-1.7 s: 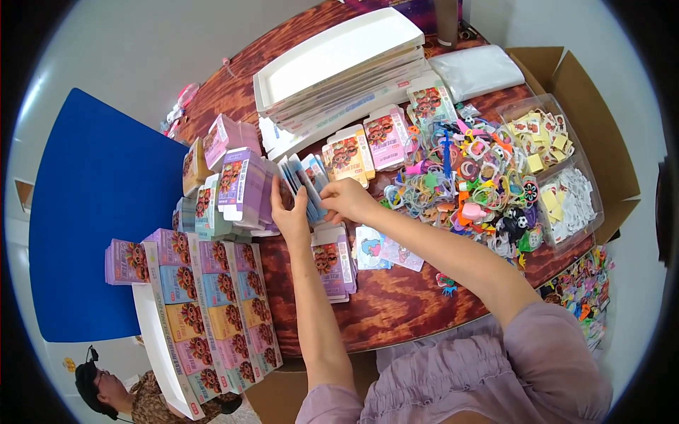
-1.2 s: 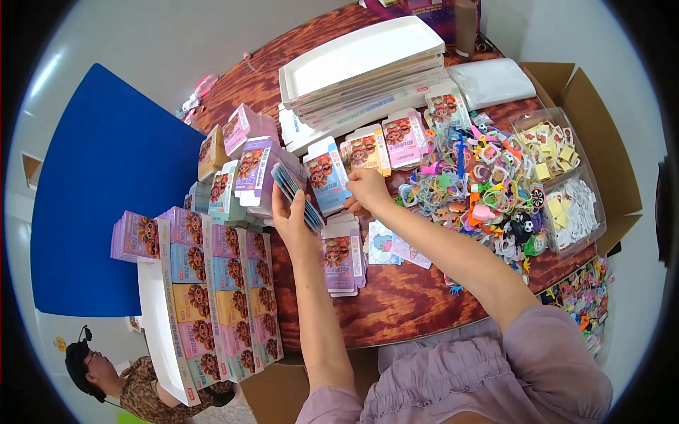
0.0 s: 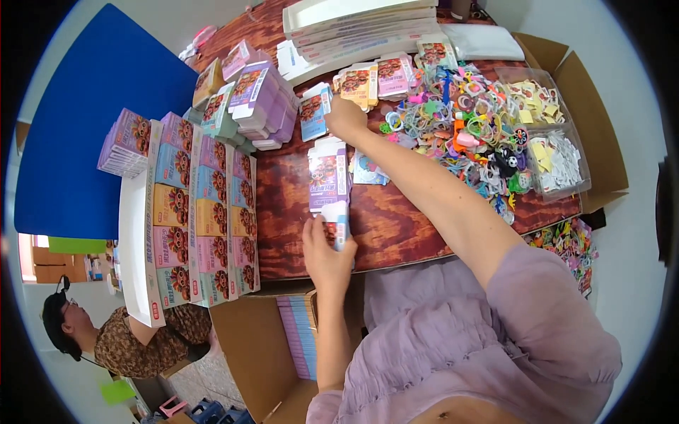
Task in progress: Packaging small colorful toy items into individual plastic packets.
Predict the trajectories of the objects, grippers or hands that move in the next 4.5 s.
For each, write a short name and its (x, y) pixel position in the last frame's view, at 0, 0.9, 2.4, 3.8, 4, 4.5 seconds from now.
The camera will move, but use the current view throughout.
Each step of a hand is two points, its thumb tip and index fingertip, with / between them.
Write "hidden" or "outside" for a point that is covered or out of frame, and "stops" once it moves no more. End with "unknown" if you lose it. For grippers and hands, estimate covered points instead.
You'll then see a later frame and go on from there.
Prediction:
blue printed toy box: hidden hidden (417, 242) (423, 248) (420, 247) (427, 255)
left hand: (346, 239)/(317, 216) (348, 236)/(320, 217) (414, 245)/(413, 225) (413, 248)/(396, 210) (408, 246)/(396, 213) (413, 251)/(406, 221)
right hand: (329, 115)/(334, 111) (336, 198)/(326, 190) (431, 224)/(423, 208) (427, 211)/(422, 214) (434, 214)/(423, 211) (432, 225)/(431, 222)

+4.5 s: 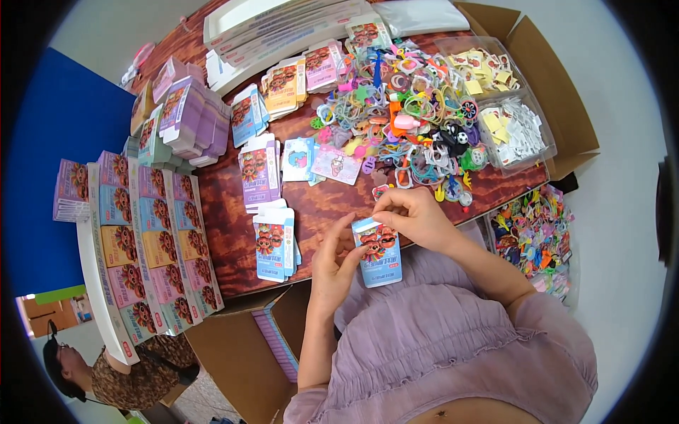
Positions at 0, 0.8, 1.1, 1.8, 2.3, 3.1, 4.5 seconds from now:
blue printed toy box: (378, 251) (374, 260) (377, 266) (373, 271) (369, 270) (372, 271) (321, 234)
left hand: (363, 248)/(350, 218) (367, 250)/(360, 241) (368, 250)/(362, 241) (335, 260)/(375, 242) (349, 269)/(379, 250) (354, 266)/(385, 254) (333, 251)/(302, 223)
right hand: (377, 220)/(376, 216) (371, 242)/(366, 236) (373, 243)/(369, 238) (374, 236)/(372, 235) (372, 232)/(371, 230) (373, 238)/(378, 237) (368, 166)/(352, 155)

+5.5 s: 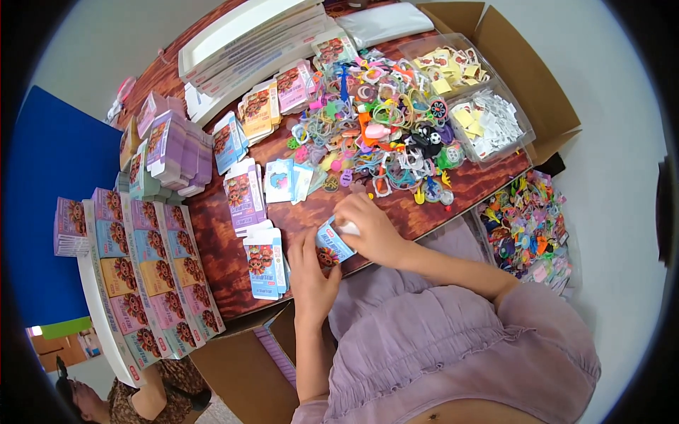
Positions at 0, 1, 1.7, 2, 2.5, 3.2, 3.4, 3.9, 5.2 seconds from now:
blue printed toy box: (333, 244) (317, 239) (366, 221) (326, 238) (302, 233) (306, 242) (299, 240) (295, 248) (329, 215)
gray cord loop: hidden (394, 195) (400, 160) (377, 175) (356, 202) (357, 221) (357, 228) (351, 231) (363, 203)
left hand: (335, 264)/(312, 229) (330, 259)/(299, 233) (373, 254)/(355, 204) (324, 268)/(338, 203) (284, 262)/(313, 203) (278, 263)/(327, 212) (265, 259)/(325, 220) (266, 272)/(316, 226) (339, 242)/(317, 204)
right hand: (342, 230)/(343, 220) (371, 168)/(369, 166) (397, 140)/(391, 140) (386, 158)/(380, 157) (383, 176)/(381, 174) (360, 199)/(359, 197) (353, 209)/(350, 207) (364, 218)/(357, 219) (373, 210)/(370, 199)

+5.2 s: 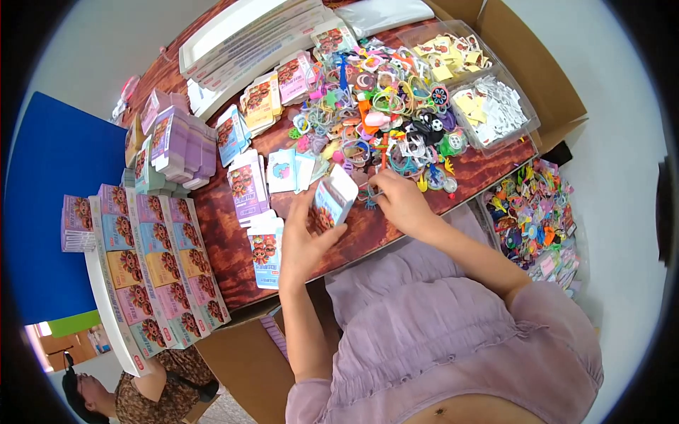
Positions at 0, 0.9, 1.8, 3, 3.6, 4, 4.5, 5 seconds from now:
blue printed toy box: (331, 204) (335, 230) (358, 221) (380, 214) (377, 214) (379, 213) (382, 211) (368, 210)
small cartoon sticker: hidden hidden hidden hidden hidden (482, 91) (509, 91) hidden
left hand: (342, 230)/(320, 193) (333, 252)/(313, 220) (368, 238)/(341, 208) (382, 237)/(366, 195) (380, 237)/(361, 196) unknown
right hand: (376, 199)/(373, 187) (382, 209)/(375, 202) (367, 216)/(356, 205) (490, 107)/(494, 105) (480, 96)/(473, 89) (485, 96)/(487, 96) (512, 92)/(502, 92) (380, 189)/(387, 185)

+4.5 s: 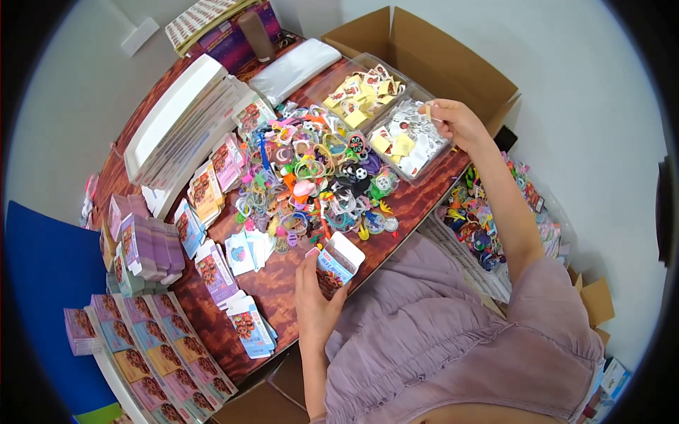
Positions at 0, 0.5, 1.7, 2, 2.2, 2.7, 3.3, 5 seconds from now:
blue printed toy box: (335, 267) (319, 272) (310, 282) (321, 285) (322, 289) (323, 293) (223, 337) (214, 340)
left hand: (345, 285)/(315, 252) (334, 279)/(301, 260) (326, 290)/(288, 272) (323, 290)/(303, 271) (323, 291)/(294, 273) (325, 295)/(295, 275) (221, 343)/(201, 336) (325, 311)/(319, 294)
right hand: (429, 110)/(420, 113) (325, 250)/(330, 245) (332, 261)/(315, 252) (327, 262)/(315, 255) (324, 268)/(318, 264) (330, 275)/(325, 271) (334, 382)/(315, 392) (314, 294)/(307, 292)

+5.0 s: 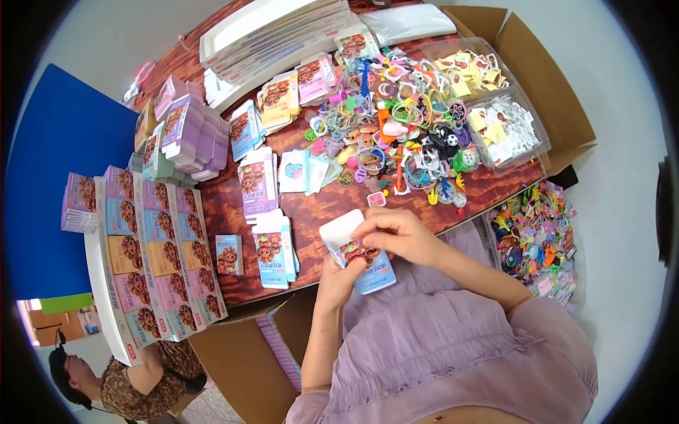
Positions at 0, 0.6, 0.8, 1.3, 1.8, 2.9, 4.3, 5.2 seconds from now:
blue printed toy box: (363, 258) (375, 250) (373, 251) (378, 258) (328, 232) (335, 239) (340, 236) (354, 241)
blue and white cartoon card: (294, 171) (294, 171) (294, 171) (294, 171) (294, 171) (348, 225) hidden hidden
thin pale bracelet: hidden hidden hidden hidden hidden hidden (379, 194) (359, 218)
left hand: (364, 262)/(362, 243) (358, 255)/(347, 230) (358, 253)/(336, 225) (363, 258)/(340, 221) (342, 258)/(312, 225) (342, 258)/(309, 227) (345, 256)/(315, 228) (368, 257)/(336, 226)
right hand: (366, 239)/(359, 234) (375, 228)/(373, 222) (378, 226)/(373, 221) (376, 228)/(377, 225) (350, 210)/(347, 208) (354, 222)/(357, 215) (378, 201)/(377, 191) (366, 222)/(350, 209)

